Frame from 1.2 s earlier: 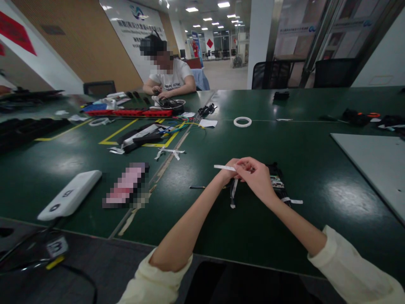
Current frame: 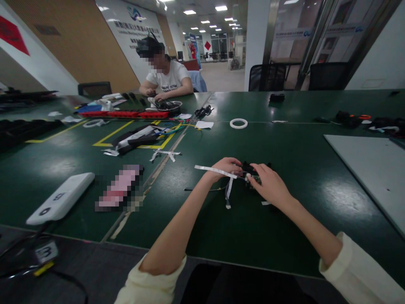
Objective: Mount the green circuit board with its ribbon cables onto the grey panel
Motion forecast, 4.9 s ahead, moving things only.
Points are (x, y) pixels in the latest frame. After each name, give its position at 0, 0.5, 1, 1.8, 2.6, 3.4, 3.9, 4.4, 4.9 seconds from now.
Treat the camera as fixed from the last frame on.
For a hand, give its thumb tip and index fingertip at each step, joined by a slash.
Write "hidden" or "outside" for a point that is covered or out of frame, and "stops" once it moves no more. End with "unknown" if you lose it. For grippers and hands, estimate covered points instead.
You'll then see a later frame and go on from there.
green circuit board in black frame with cables: (252, 176) (255, 177) (262, 179) (262, 179) (262, 179) (262, 179) (262, 179) (262, 179) (270, 184)
grey panel: (377, 170) (377, 170) (377, 170) (377, 170) (377, 170) (377, 170) (377, 170) (380, 163) (381, 163)
white tape strip: (216, 171) (203, 167) (214, 170) (222, 182) (217, 173) (218, 174) (218, 175) (219, 172) (230, 183)
white tape strip: (229, 187) (232, 181) (248, 171) (216, 186) (213, 182) (213, 182) (213, 182) (213, 180) (224, 190)
white tape strip: (267, 203) (267, 203) (267, 203) (267, 203) (267, 203) (278, 199) stops
left hand: (243, 170)/(244, 166) (235, 167)/(237, 162) (245, 154)/(241, 151) (247, 163)/(248, 160) (239, 160)/(240, 156) (242, 161)/(245, 160) (246, 166)/(245, 160) (248, 167)/(247, 159) (260, 180)/(255, 162)
right hand: (250, 176)/(250, 165) (250, 177)/(249, 166) (248, 170)/(245, 168) (225, 192)/(228, 165) (276, 171)/(275, 175) (282, 198)/(282, 200) (305, 174)/(301, 166) (354, 177)/(361, 171) (354, 175)/(362, 171)

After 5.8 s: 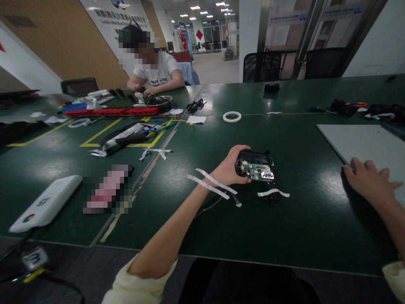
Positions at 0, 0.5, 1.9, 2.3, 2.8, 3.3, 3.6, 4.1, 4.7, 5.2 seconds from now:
green circuit board in black frame with cables: (256, 169) (250, 157) (246, 157) (249, 163) (252, 165) (254, 167) stops
grey panel: (373, 154) (374, 154) (258, 179) (253, 177) stops
white tape strip: (216, 182) (207, 175) (202, 174) (213, 177) (216, 180) (218, 181) (218, 181) (217, 181) (215, 179) (215, 178)
white tape strip: (208, 186) (202, 182) (195, 181) (206, 183) (207, 185) (210, 185) (210, 185) (209, 185) (208, 184) (207, 182)
white tape strip: (273, 191) (271, 175) (266, 177) (268, 182) (272, 183) (272, 184) stops
left hand: (249, 181)/(251, 150) (242, 170)/(236, 136) (239, 170)/(235, 137) (243, 174)/(240, 145) (246, 175)/(241, 146) (245, 182)/(245, 148) (245, 182)/(245, 149) (241, 183)/(244, 150) (244, 180)/(245, 147) (243, 180)/(244, 147)
right hand: (347, 166)/(351, 163) (347, 168)/(350, 164) (266, 216)/(247, 206) (293, 188)/(281, 178) (271, 157)/(266, 151) (267, 164)/(265, 153) (274, 163)/(269, 156) (274, 165)/(268, 160) (281, 180)/(275, 177) (281, 172)/(275, 166)

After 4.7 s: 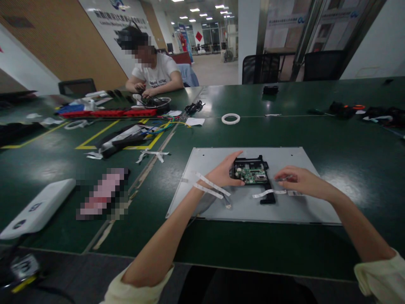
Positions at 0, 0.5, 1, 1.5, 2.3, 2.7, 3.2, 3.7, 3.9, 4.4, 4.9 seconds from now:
white tape strip: (213, 184) (213, 183) (212, 183) (212, 183) (213, 183) (211, 183) (219, 194) (221, 192) (219, 188) (222, 193) (232, 204)
white tape strip: (206, 189) (205, 187) (204, 187) (204, 187) (204, 187) (202, 187) (210, 198) (210, 198) (209, 196) (213, 202) (223, 214)
white tape strip: (270, 191) (270, 191) (270, 191) (269, 192) (267, 191) (266, 185) (265, 189) (262, 185) (261, 180) (262, 178) (268, 190)
left hand: (243, 185)/(244, 150) (242, 184)/(243, 151) (241, 184)/(242, 151) (241, 184)/(243, 152) (241, 185)/(244, 152) (242, 184)/(243, 150) (262, 193)/(266, 193) (259, 187)/(261, 186) (255, 181)/(255, 182) (255, 179)/(255, 182) (259, 193)/(259, 194)
right hand: (281, 185)/(275, 181) (281, 177)/(274, 170) (279, 178)/(273, 178) (277, 193)/(273, 191) (276, 190)/(276, 192) (275, 186)/(277, 188) (267, 190)/(268, 191) (267, 187)/(266, 192) (269, 182)/(266, 184) (268, 177)/(270, 182) (278, 189)/(279, 194)

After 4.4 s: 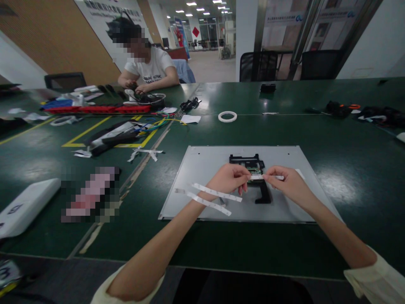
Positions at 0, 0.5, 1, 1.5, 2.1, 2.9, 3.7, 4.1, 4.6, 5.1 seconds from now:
white tape strip: (217, 193) (227, 205) (227, 203) (228, 205) (227, 201) (230, 208) (228, 207) (225, 200) (220, 193) (213, 191)
white tape strip: (208, 203) (218, 216) (218, 214) (220, 216) (220, 212) (223, 217) (221, 217) (218, 211) (215, 207) (212, 201)
white tape strip: (258, 177) (264, 190) stops
left hand: (251, 178)/(251, 182) (255, 193)/(255, 195) (254, 192)/(254, 194) (255, 193)/(255, 196) (255, 192)/(255, 195) (259, 192)/(254, 195) (251, 194)/(249, 193) (252, 190)/(245, 193) (249, 179)/(243, 183) (240, 170)/(236, 175)
right hand: (264, 177)/(267, 182) (274, 189)/(275, 194) (275, 190)/(275, 195) (273, 190)/(275, 196) (273, 190)/(275, 195) (273, 191)/(275, 196) (282, 192)/(285, 191) (281, 193)/(283, 192) (271, 178)/(272, 179) (236, 193)/(237, 190)

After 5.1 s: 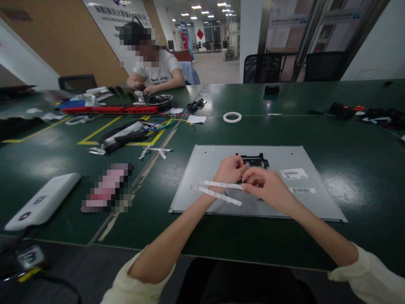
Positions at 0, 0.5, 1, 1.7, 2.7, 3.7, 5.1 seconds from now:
white tape strip: (221, 184) (266, 150) (260, 154) (262, 160) (262, 159) (256, 159) (256, 159)
white tape strip: (219, 195) (216, 185) (224, 179) (228, 181) (230, 180) (215, 180) (255, 160)
left hand: (245, 166)/(242, 171) (236, 150)/(239, 148) (250, 150)/(255, 144) (257, 157)/(259, 157) (256, 155)/(255, 149) (240, 143)/(245, 145) (221, 176)/(230, 165)
right hand: (243, 186)/(243, 183) (282, 159)/(283, 157) (271, 162)/(273, 161) (271, 167)/(271, 166) (275, 174)/(275, 174) (245, 194)/(235, 193) (261, 163)/(260, 160)

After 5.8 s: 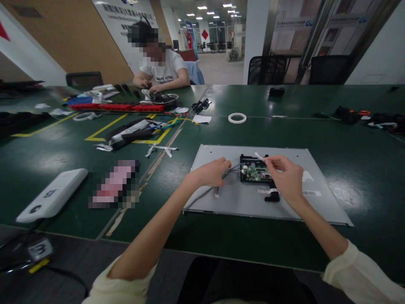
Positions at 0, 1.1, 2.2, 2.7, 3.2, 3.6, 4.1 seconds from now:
white tape strip: (264, 160) (234, 171) (233, 178) stops
left hand: (222, 182)/(232, 171) (228, 171)/(236, 165) (238, 176)/(238, 152) outside outside (231, 189)/(234, 163) (233, 191)/(232, 160)
right hand: (269, 162)/(266, 160) (240, 183)/(237, 182) (263, 170)/(256, 161) (333, 131)/(328, 131) outside (336, 217)/(320, 205) (315, 187)/(304, 180)

